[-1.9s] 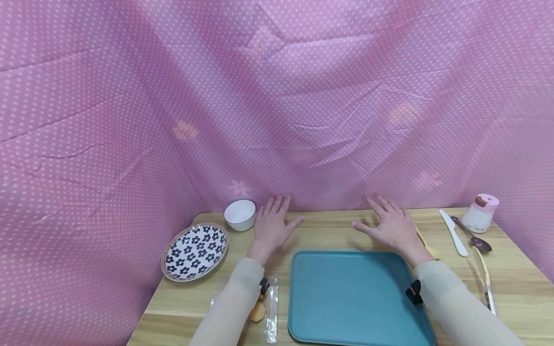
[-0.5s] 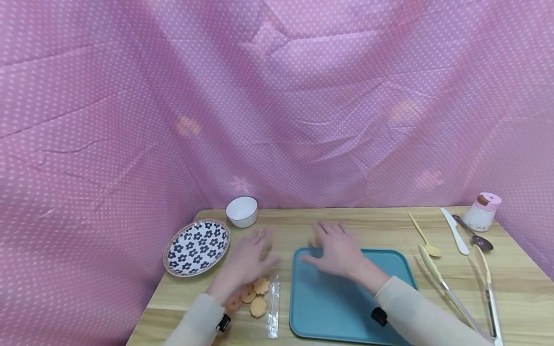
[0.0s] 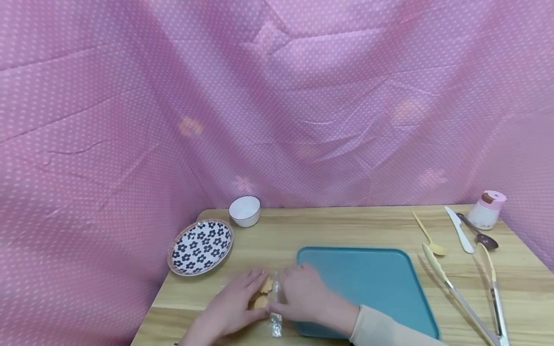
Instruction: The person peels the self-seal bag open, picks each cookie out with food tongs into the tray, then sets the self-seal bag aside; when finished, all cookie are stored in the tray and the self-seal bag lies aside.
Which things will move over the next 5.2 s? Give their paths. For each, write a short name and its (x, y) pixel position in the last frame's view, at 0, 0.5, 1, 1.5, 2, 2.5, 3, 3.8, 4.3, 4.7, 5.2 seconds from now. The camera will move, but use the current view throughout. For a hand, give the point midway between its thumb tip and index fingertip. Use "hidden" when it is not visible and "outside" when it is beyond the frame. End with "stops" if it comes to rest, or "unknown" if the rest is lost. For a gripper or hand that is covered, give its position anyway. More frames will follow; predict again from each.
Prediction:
yellow-tipped food tongs: (475, 288) (475, 288) (475, 288) (475, 288) (475, 288) (475, 288) (475, 288) (475, 288) (471, 283) (469, 283) (394, 262)
left hand: (266, 289) (262, 304) (261, 305) (257, 305) (255, 304) (253, 300) (248, 296) (247, 299) (246, 300) (244, 297) (241, 296)
right hand: (271, 296) (273, 318) (276, 313) (280, 309) (279, 284) (289, 272) (286, 267) (427, 258) (464, 295) (463, 291) (391, 265)

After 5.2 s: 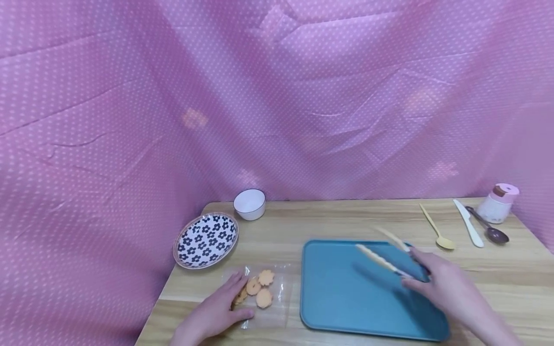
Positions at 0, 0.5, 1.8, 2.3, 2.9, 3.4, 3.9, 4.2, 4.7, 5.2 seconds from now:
yellow-tipped food tongs: (409, 263) (344, 276) (307, 275) (309, 275) (367, 265) (378, 266) (343, 277) (327, 279) (317, 282) (309, 290)
flower-shaped cookie: (266, 278) (266, 278) (266, 278) (265, 275) (320, 257) (331, 259) stops
right hand: (401, 262) (332, 276) (297, 275) (298, 277) (357, 265) (368, 265) (333, 277) (318, 279) (310, 284) (303, 290)

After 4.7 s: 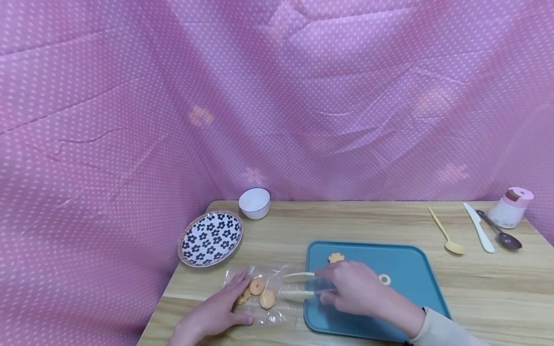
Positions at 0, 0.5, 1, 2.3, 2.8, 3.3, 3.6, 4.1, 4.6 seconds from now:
yellow-tipped food tongs: (323, 284) (315, 292) (309, 291) (420, 274) (422, 270) (351, 278) (330, 278) (319, 282) (309, 284)
round scalloped cookie: (267, 299) (267, 299) (268, 297) (371, 262) stops
right hand: (315, 285) (308, 292) (302, 291) (407, 273) (407, 270) (340, 279) (323, 280) (311, 281) (300, 285)

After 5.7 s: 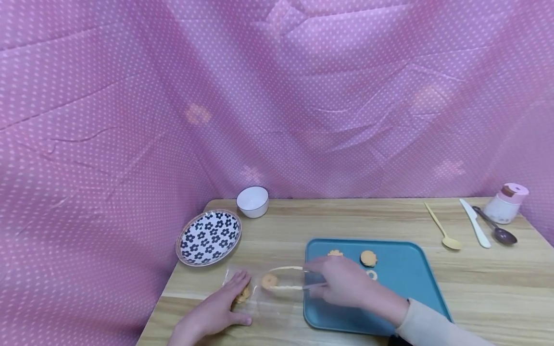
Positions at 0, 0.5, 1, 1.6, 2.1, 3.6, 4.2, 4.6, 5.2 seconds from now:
yellow-tipped food tongs: (312, 278) (400, 269) (448, 274) (447, 268) (351, 274) (298, 283) (293, 287) (294, 284) (296, 283)
round cookie with center hole: (269, 282) (349, 259) (396, 260) stops
right hand: (303, 279) (387, 269) (437, 275) (431, 266) (341, 275) (290, 285) (285, 289) (285, 284) (288, 284)

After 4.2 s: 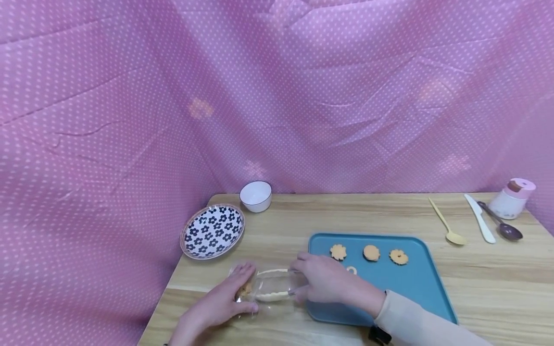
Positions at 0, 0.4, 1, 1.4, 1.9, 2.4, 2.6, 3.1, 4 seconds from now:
yellow-tipped food tongs: (295, 282) (296, 278) (298, 277) (291, 280) (284, 280) (277, 281) (280, 280) (331, 270) (394, 281)
ridged round cookie: (246, 288) (246, 288) (246, 288) (246, 288) hidden hidden hidden (285, 266) (333, 281)
right hand: (287, 283) (288, 279) (290, 279) (283, 282) (276, 282) (270, 283) (273, 280) (322, 272) (383, 280)

